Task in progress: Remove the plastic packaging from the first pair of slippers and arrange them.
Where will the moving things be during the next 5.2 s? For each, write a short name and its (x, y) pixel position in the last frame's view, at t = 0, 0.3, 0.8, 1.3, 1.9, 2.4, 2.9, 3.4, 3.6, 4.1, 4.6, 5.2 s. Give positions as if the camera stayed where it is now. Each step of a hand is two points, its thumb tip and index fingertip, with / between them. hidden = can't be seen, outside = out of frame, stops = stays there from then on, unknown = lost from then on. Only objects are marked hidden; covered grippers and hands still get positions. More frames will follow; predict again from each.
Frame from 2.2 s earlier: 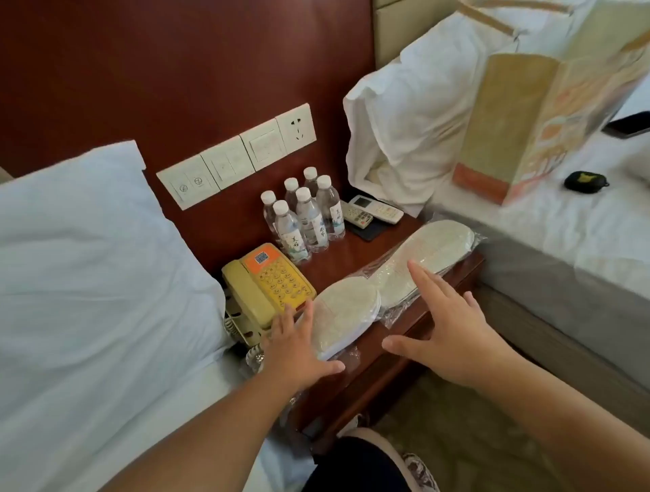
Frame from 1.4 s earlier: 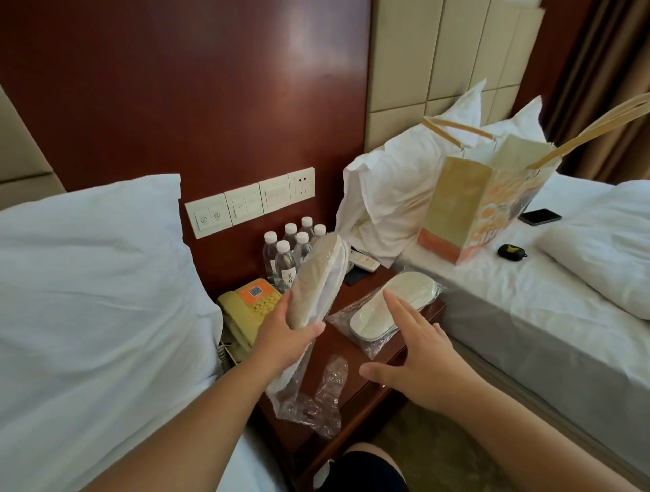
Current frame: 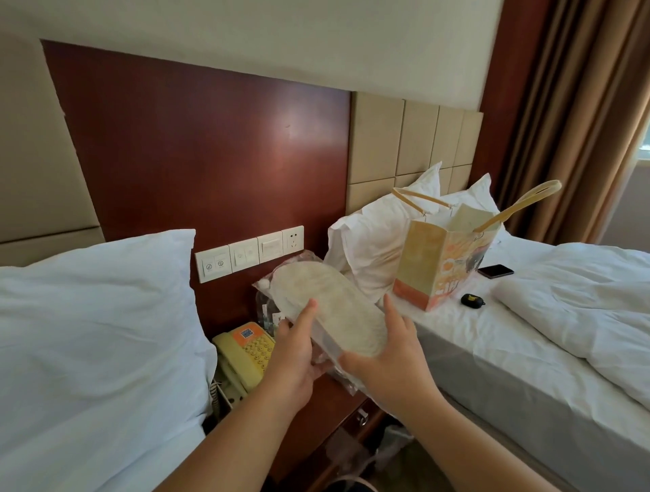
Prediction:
all-white slipper: (330, 307) (307, 312) (297, 310) (305, 317) (314, 331) (325, 335) (333, 340) (328, 339) (334, 332) (338, 336) (346, 343) (354, 350)
all-white slipper: (318, 325) (332, 292) (327, 292) (330, 300) hidden hidden hidden hidden hidden hidden hidden hidden
torn clear plastic wrapper: (320, 323) (309, 317) (302, 316) (303, 322) (306, 331) (310, 341) (295, 346) (289, 331) (285, 323) (282, 313) (266, 316) (275, 330)
left hand: (319, 301)/(314, 310) (297, 294)/(313, 304) (280, 298)/(306, 294) (277, 298)/(271, 298) (281, 299)/(281, 310) (285, 299)/(281, 311) (262, 292)/(264, 299) (242, 288)/(253, 292) (246, 292)/(257, 303) (299, 304)/(298, 309) (270, 299)/(277, 304) (295, 318)/(296, 322)
right hand: (338, 353)/(385, 288) (326, 360)/(364, 282) (333, 346)/(342, 338) (357, 335)/(363, 355) (360, 341)/(354, 348) (353, 367)/(362, 350) (369, 361)/(371, 348) (370, 366)/(370, 347) (377, 361)/(378, 341) (379, 364)/(379, 347) (388, 374)/(386, 351) (386, 377)/(390, 362)

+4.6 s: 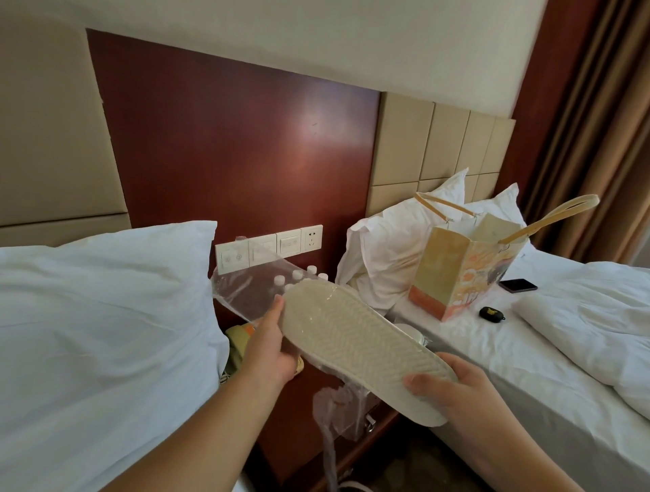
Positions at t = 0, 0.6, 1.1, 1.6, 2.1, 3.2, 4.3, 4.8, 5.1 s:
all-white slipper: (364, 349) (372, 355) (412, 343) (382, 340) (331, 338) (307, 328) (307, 345) stops
all-white slipper: hidden hidden hidden (365, 374) (308, 357) (291, 381) (267, 341) stops
torn clear plastic wrapper: (284, 314) (290, 330) (294, 342) (296, 385) (302, 435) stops
black-trimmed white slipper: (410, 333) (410, 333) (410, 333) (410, 333) (410, 333) (410, 333) (410, 333) (410, 333) (367, 304)
left hand: (288, 297)/(294, 303) (310, 318)/(312, 322) (298, 350)/(281, 341) (311, 386)/(299, 393) (317, 369)/(321, 370) (290, 388)/(276, 397) (294, 361)/(285, 355) (301, 363)/(291, 355) (296, 361)/(286, 353)
right hand: (406, 385)/(404, 361) (402, 387)/(407, 373) (452, 376)/(454, 364) (415, 376)/(416, 367) (360, 369)/(359, 371) (345, 358)/(341, 342) (327, 375)/(334, 356) (358, 364)/(379, 384) (368, 380)/(367, 382)

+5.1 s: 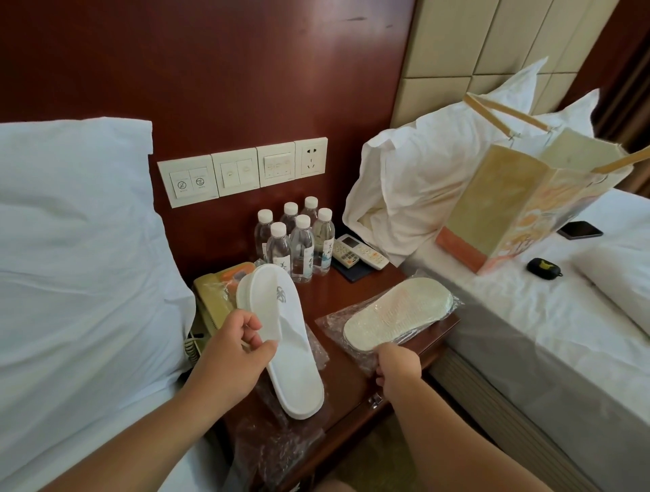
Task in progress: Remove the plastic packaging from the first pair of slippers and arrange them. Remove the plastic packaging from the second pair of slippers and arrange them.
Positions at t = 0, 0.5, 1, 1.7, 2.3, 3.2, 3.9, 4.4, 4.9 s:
black-trimmed white slipper: (398, 313) (404, 288) (303, 242) (271, 296) (204, 274) (243, 283) (285, 319) (337, 409) (403, 422)
black-trimmed white slipper: hidden (429, 277) (265, 264) (288, 323) (227, 310) hidden (273, 337) (313, 387) (357, 402)
clear plastic slipper bag: (388, 319) (399, 314) hidden (322, 437) hidden hidden hidden hidden hidden
left hand: (275, 339)/(260, 329) (318, 339)/(312, 329) (381, 290)/(381, 304) (331, 303)/(351, 301) (351, 338)/(338, 294) (374, 359)/(354, 303) (385, 356)/(375, 318) (319, 314)/(316, 287) (308, 300)/(307, 281)
right hand: (376, 353)/(375, 355) (406, 325)/(413, 337) (337, 430)/(308, 403) (571, 296)/(536, 325) (467, 330)/(490, 332) (531, 330)/(526, 323) (437, 378)/(452, 277) (439, 437)/(427, 373) (485, 474)/(480, 379)

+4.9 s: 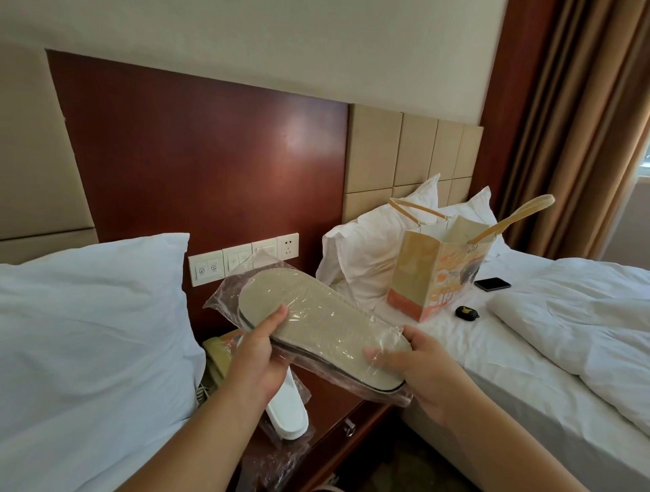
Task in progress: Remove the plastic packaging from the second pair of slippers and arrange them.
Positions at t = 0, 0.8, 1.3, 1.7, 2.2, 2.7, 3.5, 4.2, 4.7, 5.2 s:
black-trimmed white slipper: (323, 327) (334, 334) (338, 339) (351, 341) (393, 352) (435, 339) (410, 350) (358, 332) (370, 300) (420, 320)
black-trimmed white slipper: (317, 356) (331, 364) (334, 371) (347, 372) (381, 378) (425, 356) (400, 364) (344, 355) (346, 336) (345, 330)
clear plastic slipper bag: (308, 329) (287, 316) (271, 321) (263, 304) (281, 306) (355, 323) (371, 356) (371, 405) stops
left hand: (292, 311)/(291, 309) (282, 302)/(270, 306) (297, 318)/(273, 321) (296, 321)/(276, 328) (299, 328)/(271, 321) (342, 340)/(318, 329) (347, 346)/(329, 338) (346, 359)/(352, 342) (339, 340)/(346, 324) (328, 343)/(336, 306)
right hand: (361, 358)/(371, 339) (380, 369)/(385, 342) (382, 375)/(390, 349) (397, 374)/(403, 351) (442, 379)/(438, 359) (475, 365)/(469, 355) (436, 369)/(434, 368) (385, 363)/(397, 341) (368, 354)/(374, 338) (431, 319)/(437, 317)

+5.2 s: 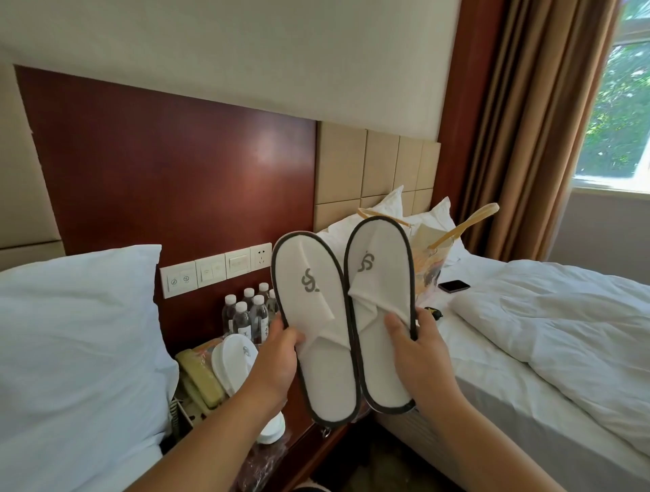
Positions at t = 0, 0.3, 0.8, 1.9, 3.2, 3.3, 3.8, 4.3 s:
black-trimmed white slipper: (381, 312) (379, 313) (385, 315) (385, 313) (378, 289) (386, 289) (381, 311) (369, 308)
black-trimmed white slipper: (316, 327) (313, 323) (306, 329) (291, 303) (334, 331) (337, 318) (331, 337) (318, 336)
left hand: (301, 339)/(307, 305) (334, 332)/(264, 286) (302, 315)/(269, 281) (271, 302)/(285, 296) (346, 332)/(297, 281) (323, 318)/(293, 280) (347, 344)/(358, 328) (335, 313)/(336, 321)
right hand: (390, 311)/(395, 309) (404, 307)/(391, 319) (414, 308)/(392, 309) (381, 326)/(386, 304) (361, 310)/(365, 292) (370, 310)/(369, 293) (368, 318)/(367, 316) (346, 319)/(348, 306)

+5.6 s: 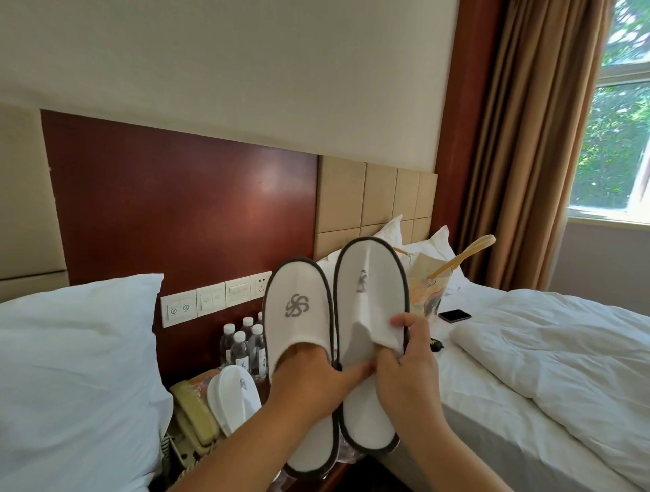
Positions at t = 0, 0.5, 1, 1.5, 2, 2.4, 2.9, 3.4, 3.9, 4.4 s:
black-trimmed white slipper: (371, 343) (368, 374) (357, 365) (374, 353) (364, 361) (385, 349) (388, 355) (379, 355) (365, 356) (373, 357)
black-trimmed white slipper: (302, 365) (293, 364) (293, 360) (306, 360) (290, 345) (294, 357) (301, 362) (308, 361) (302, 364) (311, 365)
left hand: (381, 354)/(333, 315) (337, 339)/(325, 334) (332, 325)/(315, 323) (346, 341)/(324, 302) (337, 354)/(338, 318) (316, 354)/(315, 335) (315, 342)/(309, 329) (322, 338)/(318, 320) (313, 348)/(300, 332) (321, 362)/(321, 371)
right hand: (383, 345)/(387, 321) (387, 343)/(397, 335) (351, 333)/(373, 357) (356, 337)/(359, 317) (336, 344)/(348, 304) (371, 338)/(382, 291) (365, 347)/(373, 315) (359, 344)/(359, 343) (336, 366)/(347, 371) (320, 354)/(346, 345)

